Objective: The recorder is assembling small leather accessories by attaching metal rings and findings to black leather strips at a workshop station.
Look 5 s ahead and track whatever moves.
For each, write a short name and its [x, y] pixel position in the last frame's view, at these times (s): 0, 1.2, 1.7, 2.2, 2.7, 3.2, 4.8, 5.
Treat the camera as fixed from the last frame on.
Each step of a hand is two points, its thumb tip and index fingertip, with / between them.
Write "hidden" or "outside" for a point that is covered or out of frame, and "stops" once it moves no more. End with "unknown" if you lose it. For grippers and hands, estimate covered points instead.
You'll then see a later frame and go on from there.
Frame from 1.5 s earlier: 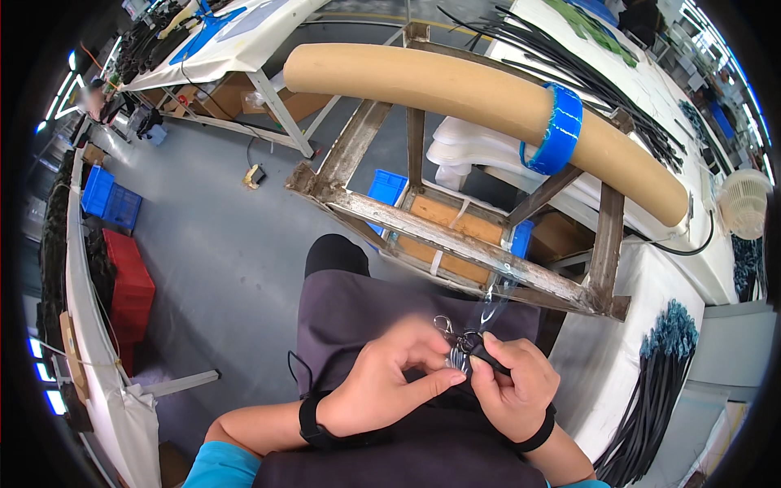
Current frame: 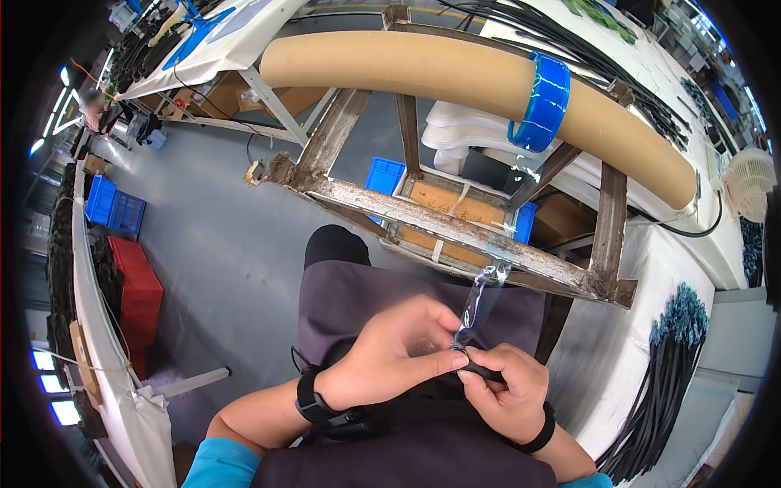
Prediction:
left hand: [455, 369]/[454, 320] [453, 375]/[461, 357] [466, 348]/[472, 346] [460, 378]/[469, 361] [453, 371]/[464, 353] [461, 375]/[470, 363] [460, 354]/[468, 352] [455, 357]/[465, 350]
right hand: [462, 372]/[471, 353] [468, 368]/[475, 362] [463, 385]/[478, 362] [476, 373]/[486, 366] [466, 392]/[483, 368] [481, 376]/[488, 371] [482, 378]/[493, 368] [486, 364]/[483, 368]

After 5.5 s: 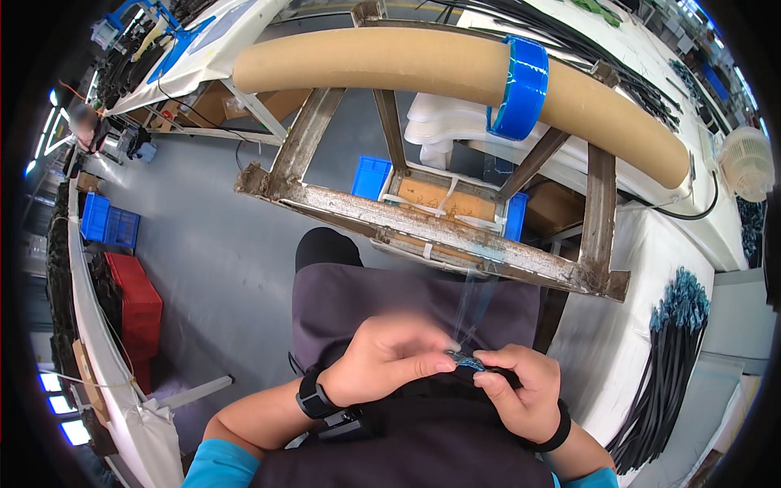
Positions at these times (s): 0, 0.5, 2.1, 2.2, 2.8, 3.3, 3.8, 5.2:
black leather strap with metal clasp: [498, 372] [471, 354] [478, 386] [477, 386] [465, 384] [457, 371] hidden hidden
small metal thread snips: hidden [708, 163] [524, 377] [519, 370] [442, 360] [435, 345] [698, 216] [691, 168]
left hand: [441, 363]/[451, 347] [445, 349]/[457, 331] [427, 375]/[440, 352] [426, 375]/[439, 352] [424, 375]/[435, 356] [416, 365]/[429, 346] [415, 325]/[421, 321] [437, 356]/[437, 343]
right hand: [473, 377]/[481, 357] [476, 356]/[468, 370] [541, 368]/[519, 366] [524, 363]/[508, 361] [467, 351]/[467, 355] [466, 345]/[460, 350] [689, 226]/[678, 218] [473, 347]/[472, 328]

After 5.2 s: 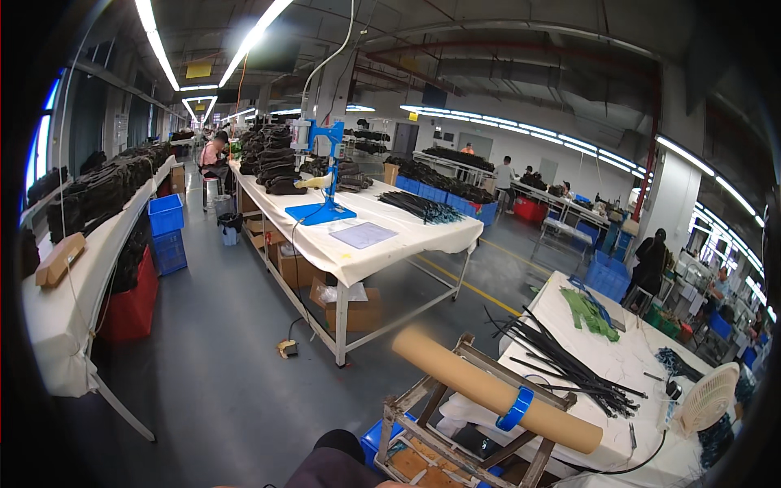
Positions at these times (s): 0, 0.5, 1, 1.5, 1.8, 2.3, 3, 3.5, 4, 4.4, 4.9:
black leather strap with metal clasp: hidden hidden hidden hidden hidden hidden [574, 389] [573, 381] [696, 425] outside outside

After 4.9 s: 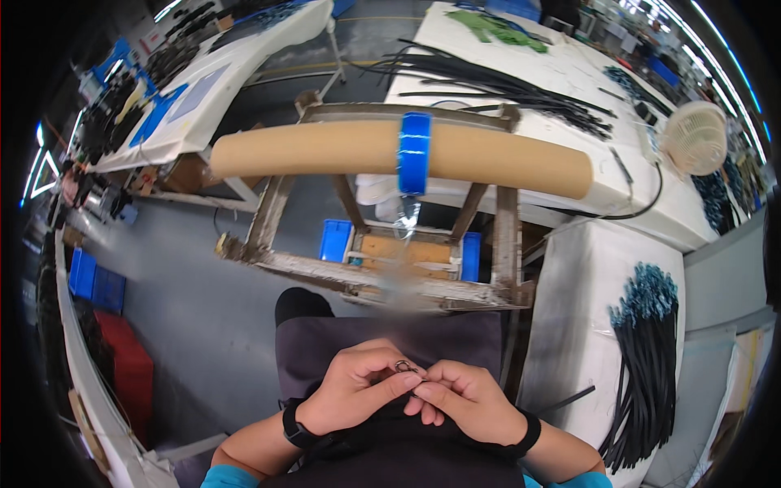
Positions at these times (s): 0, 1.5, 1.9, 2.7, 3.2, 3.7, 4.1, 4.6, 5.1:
black leather strap with metal clasp: [519, 411] [424, 395] [406, 382] [415, 386] [457, 415] [412, 396] [425, 403] [440, 417] [422, 420]
left hand: [408, 377]/[417, 376] [385, 356]/[401, 365] [313, 321]/[324, 326] [320, 336]/[333, 342] [369, 383]/[379, 382] [388, 391]/[391, 391] [374, 376]/[374, 377] [402, 408]/[406, 404] [395, 415]/[400, 411]
right hand: [421, 389]/[412, 391] [452, 429]/[442, 425] [482, 430]/[461, 431] [515, 399]/[505, 416] [520, 445]/[525, 430] [384, 414]/[392, 390] [447, 411]/[447, 415] [476, 384]/[441, 391] [415, 412]/[401, 415]

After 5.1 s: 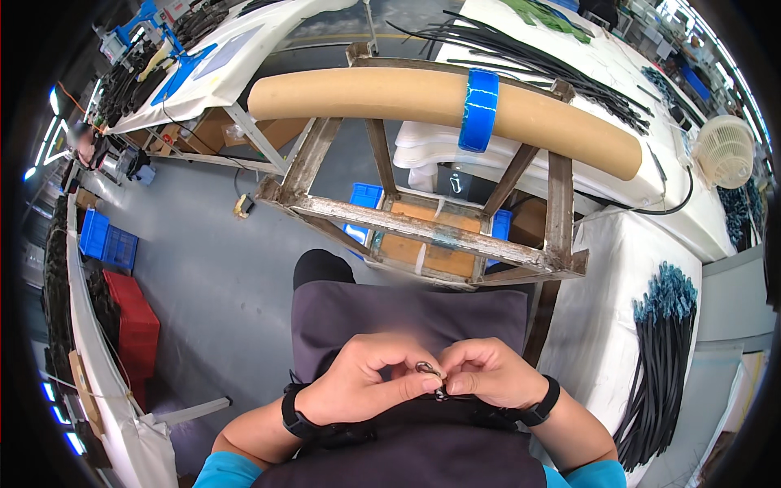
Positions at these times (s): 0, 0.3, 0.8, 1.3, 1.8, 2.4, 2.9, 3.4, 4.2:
black leather strap with metal clasp: [458, 393] [452, 394] [462, 385] [456, 387] [449, 388] [472, 356] [486, 337] [468, 332] [452, 338]
roll of blue protective film: [478, 110] [478, 110] [478, 110] [478, 110] [478, 110] [478, 110] [478, 110] [458, 98] [453, 108]
left hand: [431, 384]/[437, 381] [428, 380]/[434, 376] [422, 381]/[427, 374] [420, 385]/[425, 378] [419, 386]/[423, 375] [429, 336]/[422, 347] [436, 271]/[434, 249] [429, 351]/[438, 340] [423, 352]/[419, 346]
right hand: [451, 384]/[434, 385] [464, 403]/[455, 402] [463, 398]/[460, 378] [466, 369]/[463, 368] [419, 406]/[425, 365] [447, 366]/[459, 343] [464, 344]/[474, 320] [450, 340]/[455, 317] [446, 344]/[444, 324]

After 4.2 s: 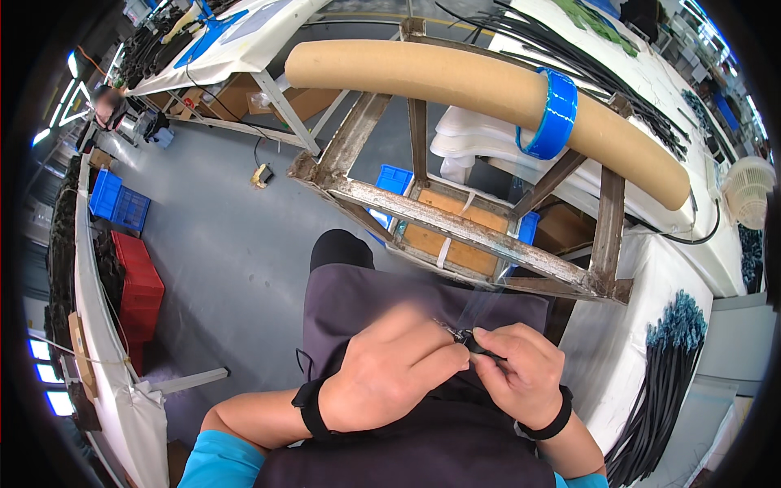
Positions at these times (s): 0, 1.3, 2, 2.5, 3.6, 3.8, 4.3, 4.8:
black leather strap with metal clasp: [486, 350] [508, 367] [502, 370] [502, 378] [496, 397] [508, 378] [498, 384] [494, 391]
left hand: [453, 362]/[452, 356] [473, 369]/[475, 354] [470, 347]/[474, 342] [466, 360]/[470, 354] [472, 362]/[475, 362] [476, 349]/[479, 351] [462, 355]/[469, 359] [466, 366]/[471, 363]
right hand: [477, 355]/[480, 336] [485, 371]/[497, 356] [484, 378]/[497, 357] [479, 378]/[494, 351] [471, 405]/[488, 376] [484, 382]/[499, 363] [495, 364]/[488, 384] [490, 376]/[484, 394]

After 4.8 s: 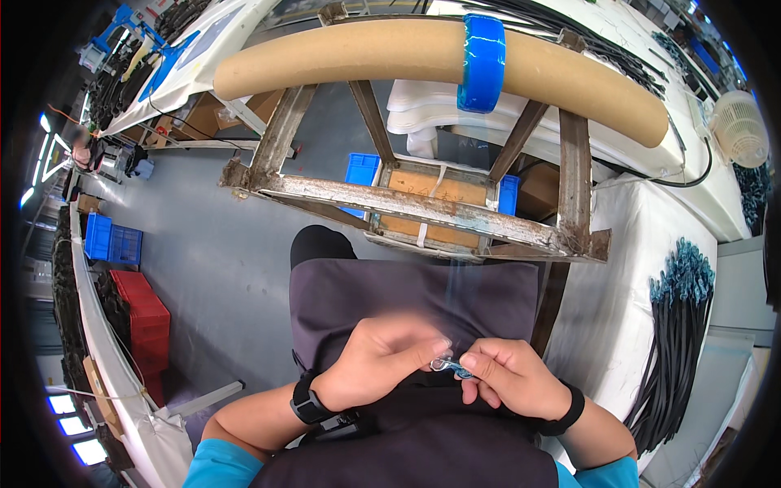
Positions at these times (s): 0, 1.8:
roll of blue protective film: [482, 63] [462, 102]
left hand: [438, 350]/[445, 346] [418, 354]/[428, 344]
right hand: [466, 358]/[465, 378] [663, 145]/[671, 140]

